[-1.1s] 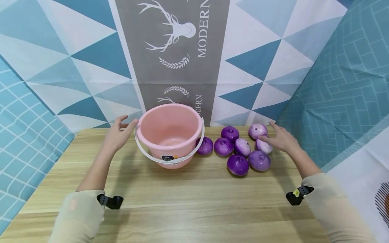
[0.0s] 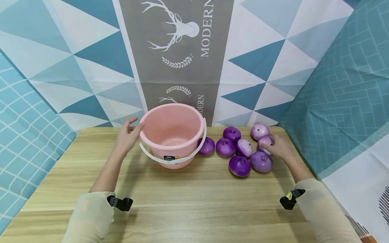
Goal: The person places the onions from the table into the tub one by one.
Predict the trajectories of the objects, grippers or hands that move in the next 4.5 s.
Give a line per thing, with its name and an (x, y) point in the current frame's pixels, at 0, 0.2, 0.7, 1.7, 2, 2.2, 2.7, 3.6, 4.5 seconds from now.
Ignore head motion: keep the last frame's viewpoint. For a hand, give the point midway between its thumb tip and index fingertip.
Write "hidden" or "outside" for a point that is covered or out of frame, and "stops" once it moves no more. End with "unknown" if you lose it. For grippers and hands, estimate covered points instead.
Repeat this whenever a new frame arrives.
purple and white onion: (266, 145) (265, 145) (266, 145) (270, 143) (270, 141) (269, 139) (266, 133) (252, 125) (230, 118)
right hand: (264, 138) (263, 139) (263, 140) (269, 137) (269, 135) (268, 133) (268, 126) (255, 118) (232, 110)

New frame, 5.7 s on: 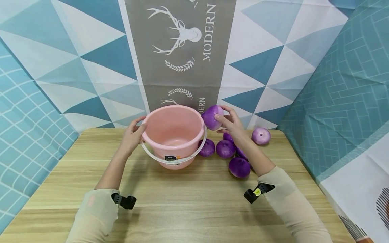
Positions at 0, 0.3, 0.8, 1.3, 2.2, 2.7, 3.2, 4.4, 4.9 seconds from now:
purple and white onion: (213, 117) (211, 116) (204, 114) (198, 114) (190, 114) (185, 114) (177, 115) (173, 117) (172, 122)
right hand: (215, 110) (212, 109) (205, 107) (199, 107) (191, 106) (184, 106) (175, 108) (168, 112) (165, 117)

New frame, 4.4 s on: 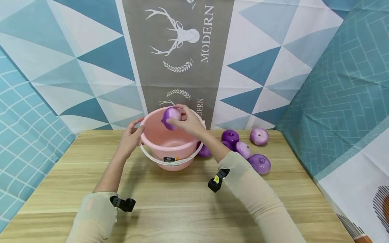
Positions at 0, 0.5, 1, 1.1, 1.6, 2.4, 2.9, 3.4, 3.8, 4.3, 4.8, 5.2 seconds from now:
purple and white onion: (172, 118) (171, 123) (170, 124) (169, 124) (178, 143) stops
right hand: (166, 113) (163, 118) (162, 120) (162, 119) (165, 116) (184, 109) (201, 108) (217, 111) (228, 116) (236, 123) (244, 130) (246, 137)

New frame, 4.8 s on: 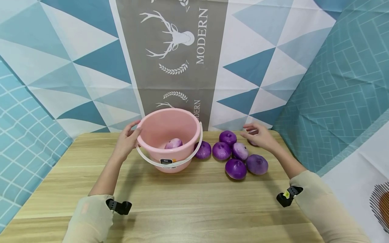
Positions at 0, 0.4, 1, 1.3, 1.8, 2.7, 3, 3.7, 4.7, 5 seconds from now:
lavender onion: (257, 165) (257, 165) (257, 165) (257, 165) (257, 165) (258, 164) (259, 161) (258, 153) (258, 141) (257, 140)
right hand: (240, 131) (243, 138) (248, 146) (250, 151) (250, 157) (252, 159) (253, 156) (253, 148) (253, 137) (253, 134)

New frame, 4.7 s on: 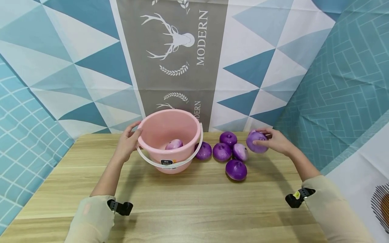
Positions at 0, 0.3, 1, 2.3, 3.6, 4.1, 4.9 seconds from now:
lavender onion: (258, 142) (257, 140) (254, 136) (244, 128) (223, 119) (213, 117) (198, 118)
right hand: (253, 137) (253, 135) (250, 130) (241, 122) (218, 113) (207, 111) (192, 111)

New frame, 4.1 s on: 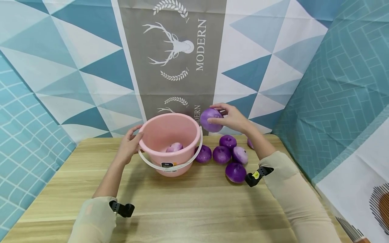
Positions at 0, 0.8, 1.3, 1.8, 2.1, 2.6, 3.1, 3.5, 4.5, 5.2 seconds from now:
lavender onion: (211, 120) (198, 121) (191, 121) (187, 124) (184, 126) (181, 127) (178, 127) (176, 127) stops
right hand: (206, 114) (192, 115) (186, 115) (180, 118) (178, 120) (175, 121) (171, 121) (169, 121) (167, 123) (167, 125)

